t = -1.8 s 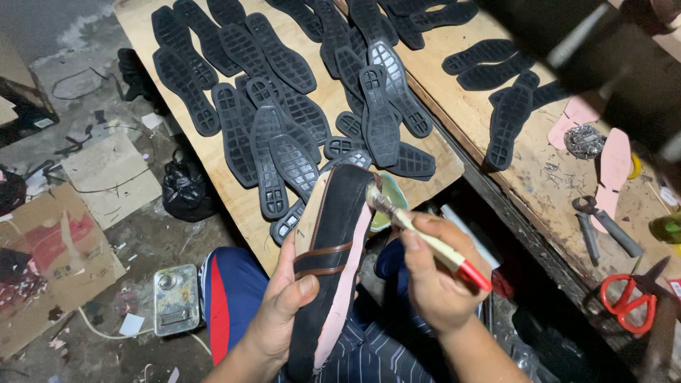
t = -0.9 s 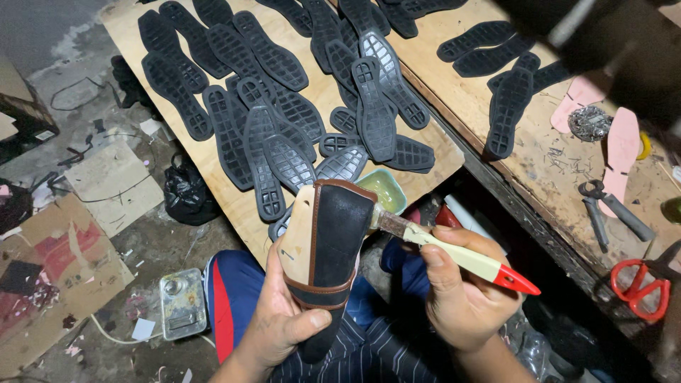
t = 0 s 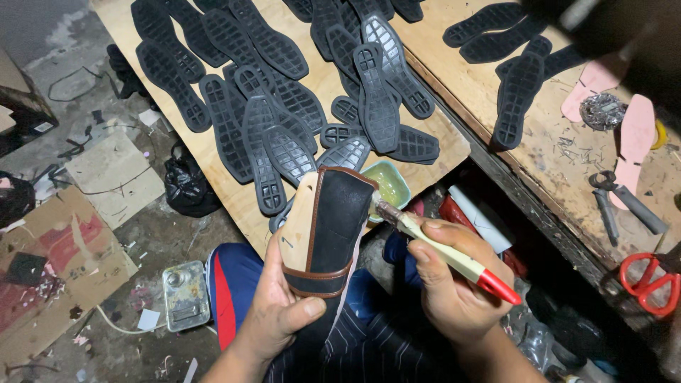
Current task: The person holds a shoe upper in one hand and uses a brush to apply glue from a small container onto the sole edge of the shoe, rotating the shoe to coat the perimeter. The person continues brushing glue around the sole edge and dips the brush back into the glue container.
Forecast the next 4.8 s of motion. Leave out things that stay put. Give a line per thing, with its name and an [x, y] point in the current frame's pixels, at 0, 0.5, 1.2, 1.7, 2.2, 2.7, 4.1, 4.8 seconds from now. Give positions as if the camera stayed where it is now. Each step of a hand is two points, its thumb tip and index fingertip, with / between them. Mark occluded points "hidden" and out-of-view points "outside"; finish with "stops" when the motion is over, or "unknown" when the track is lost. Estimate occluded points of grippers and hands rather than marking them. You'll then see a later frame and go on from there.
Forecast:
black shoe upper on a wooden last: [325, 252] [322, 249] [327, 244] [325, 240] [323, 238] [323, 236] [327, 234] [328, 231]
cream glue brush with red tip: [446, 253] [432, 253] [451, 233] [439, 234] [427, 250] [434, 255] [437, 254] [408, 275]
left hand: [319, 301]/[307, 218] [310, 289]/[311, 218] [312, 282]/[317, 217] [317, 279]/[311, 214] [314, 272]/[306, 211] [317, 273]/[305, 212] [320, 262]/[316, 203] [315, 240]/[312, 201]
right hand: [419, 248]/[434, 228] [403, 248]/[418, 230] [428, 233]/[437, 218] [415, 238]/[422, 221] [406, 256]/[407, 239] [408, 261]/[412, 246] [409, 256]/[418, 237] [377, 274]/[393, 257]

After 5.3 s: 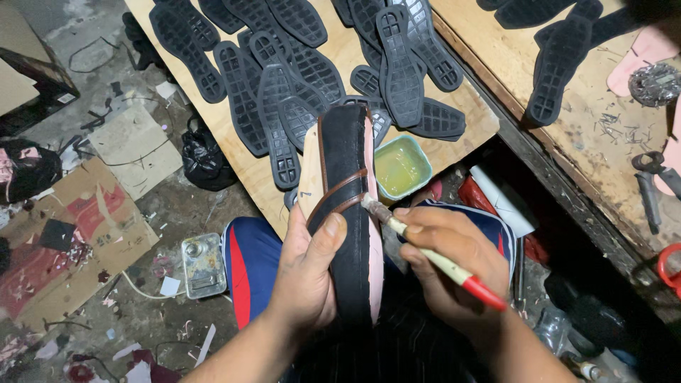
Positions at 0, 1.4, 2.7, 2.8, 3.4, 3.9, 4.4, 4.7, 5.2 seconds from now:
black shoe upper on a wooden last: [344, 209] [313, 220] [342, 191] [341, 191] [350, 197] [348, 195] [344, 197] [337, 193] [351, 201]
cream glue brush with red tip: [434, 254] [431, 153] [456, 220] [455, 223] [454, 239] [449, 239] [457, 239] [435, 287] [466, 239]
left hand: [334, 221]/[333, 182] [271, 217]/[317, 198] [346, 233]/[310, 154] [347, 232]/[309, 155] [330, 223]/[329, 158] [338, 222]/[326, 148] [335, 217]/[330, 155] [329, 216]/[314, 148] [336, 225]/[335, 154]
right hand: [402, 249]/[418, 232] [425, 155]/[429, 147] [448, 223]/[452, 205] [445, 225]/[452, 207] [434, 239]/[447, 224] [427, 241]/[437, 226] [431, 238]/[449, 220] [410, 278]/[422, 264] [442, 240]/[454, 226]

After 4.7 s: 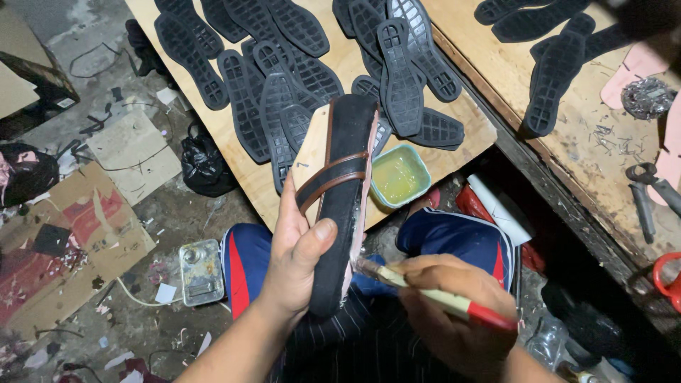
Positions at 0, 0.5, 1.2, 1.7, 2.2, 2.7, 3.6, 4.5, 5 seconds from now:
black shoe upper on a wooden last: [337, 200] [351, 208] [347, 204] [340, 202] [341, 206] [345, 205] [353, 201] [355, 189] [350, 191]
cream glue brush with red tip: [434, 295] [464, 247] [443, 263] [438, 289] [443, 291] [448, 261] [468, 284] [479, 255] [473, 282]
left hand: [329, 223]/[315, 156] [337, 232]/[336, 162] [335, 223]/[329, 160] [330, 212]/[326, 162] [329, 203]/[328, 161] [340, 211]/[331, 162] [330, 190]/[307, 164] [346, 176]/[321, 150] [343, 178]/[316, 153]
right hand: [409, 285]/[421, 271] [441, 248]/[453, 234] [420, 266]/[429, 250] [418, 286]/[433, 268] [417, 286]/[430, 271] [425, 262]/[437, 246] [418, 274]/[426, 257] [433, 250]/[440, 231] [424, 272]/[431, 253]

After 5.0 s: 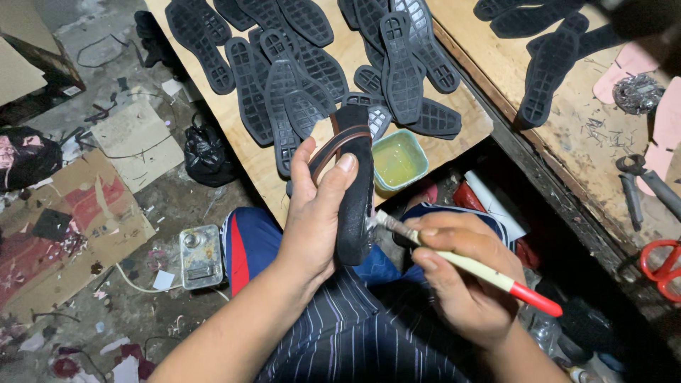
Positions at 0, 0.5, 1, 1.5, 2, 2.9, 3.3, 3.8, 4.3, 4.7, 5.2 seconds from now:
black shoe upper on a wooden last: [350, 179] [352, 182] [352, 183] [348, 181] [346, 180] [346, 180] [350, 186] [350, 185] [349, 186] [348, 185] [339, 190]
cream glue brush with red tip: [467, 264] [461, 254] [464, 253] [455, 265] [460, 274] [451, 277] [455, 278] [447, 276] [441, 277] [438, 276] [496, 263]
left hand: [344, 164]/[318, 142] [347, 165]/[319, 142] [349, 166]/[319, 143] [344, 163]/[314, 141] [339, 159]/[308, 144] [339, 154]/[308, 144] [334, 154]/[332, 148] [334, 148]/[338, 143] [319, 155]/[357, 149] [322, 153]/[358, 146] [322, 147]/[366, 142]
right hand: [420, 255]/[427, 235] [417, 249]/[421, 230] [419, 241]/[426, 225] [412, 253]/[415, 237] [413, 259]/[421, 242] [405, 261]/[414, 246] [411, 264]/[417, 247] [403, 264]/[410, 249] [403, 265]/[403, 247] [401, 266]/[405, 243] [452, 250]/[462, 224]

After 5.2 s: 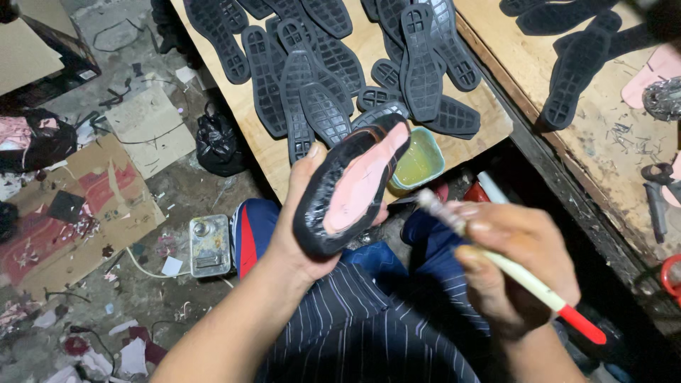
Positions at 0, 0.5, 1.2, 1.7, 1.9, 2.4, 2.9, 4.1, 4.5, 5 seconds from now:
black shoe upper on a wooden last: [351, 186] [352, 210] [341, 203] [367, 232] [364, 228] [367, 232] [364, 232] [361, 228] [360, 226] [361, 235]
cream glue brush with red tip: [511, 268] [493, 189] [489, 211] [479, 270] [483, 289] [483, 278] [475, 287] [466, 292] [456, 302] [485, 307]
left hand: [337, 142]/[380, 138] [304, 192]/[377, 197] [360, 245]/[327, 158] [382, 271]/[378, 184] [376, 267]/[374, 182] [375, 267]/[376, 188] [372, 265]/[373, 188] [369, 264]/[365, 183] [367, 267]/[362, 179] [372, 271]/[371, 192]
right hand: [465, 252]/[477, 226] [436, 238]/[504, 161] [454, 229]/[485, 186] [433, 266]/[442, 243] [433, 279]/[442, 259] [429, 265]/[441, 244] [420, 274]/[432, 253] [415, 280]/[428, 258] [404, 280]/[416, 265] [433, 287]/[440, 267]

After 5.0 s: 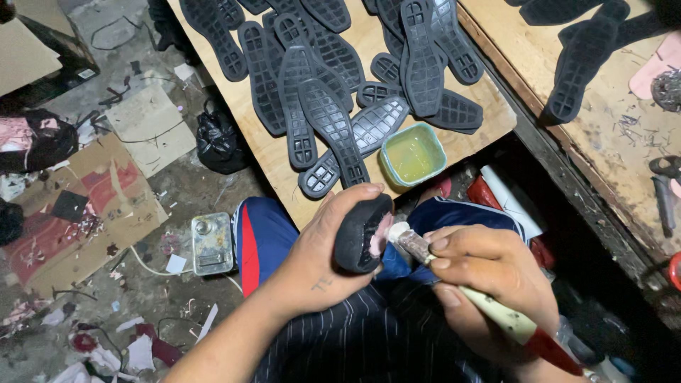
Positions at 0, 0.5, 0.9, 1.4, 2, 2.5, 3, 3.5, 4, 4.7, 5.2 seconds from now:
black shoe upper on a wooden last: [363, 233] [343, 219] [329, 217] [349, 222] [359, 232] [361, 237] [358, 233] [359, 233] [359, 234] [360, 233] [364, 243]
cream glue brush with red tip: [487, 305] [490, 205] [423, 158] [473, 187] [482, 261] [475, 230] [473, 258] [476, 260] [473, 277] [466, 278] [475, 275]
left hand: [374, 269]/[371, 190] [363, 261]/[341, 172] [353, 262]/[312, 168] [366, 266]/[341, 175] [375, 274]/[362, 190] [374, 273]/[370, 199] [371, 272]/[364, 192] [373, 274]/[365, 194] [370, 274]/[363, 191] [373, 275]/[360, 188] [376, 285]/[370, 201]
right hand: [435, 286]/[442, 266] [457, 202]/[468, 187] [411, 164]/[420, 157] [462, 184]/[457, 179] [450, 255]/[455, 238] [460, 235]/[454, 219] [445, 264]/[446, 244] [441, 259]/[445, 239] [436, 276]/[440, 257] [429, 274]/[436, 254] [438, 269]/[445, 250]

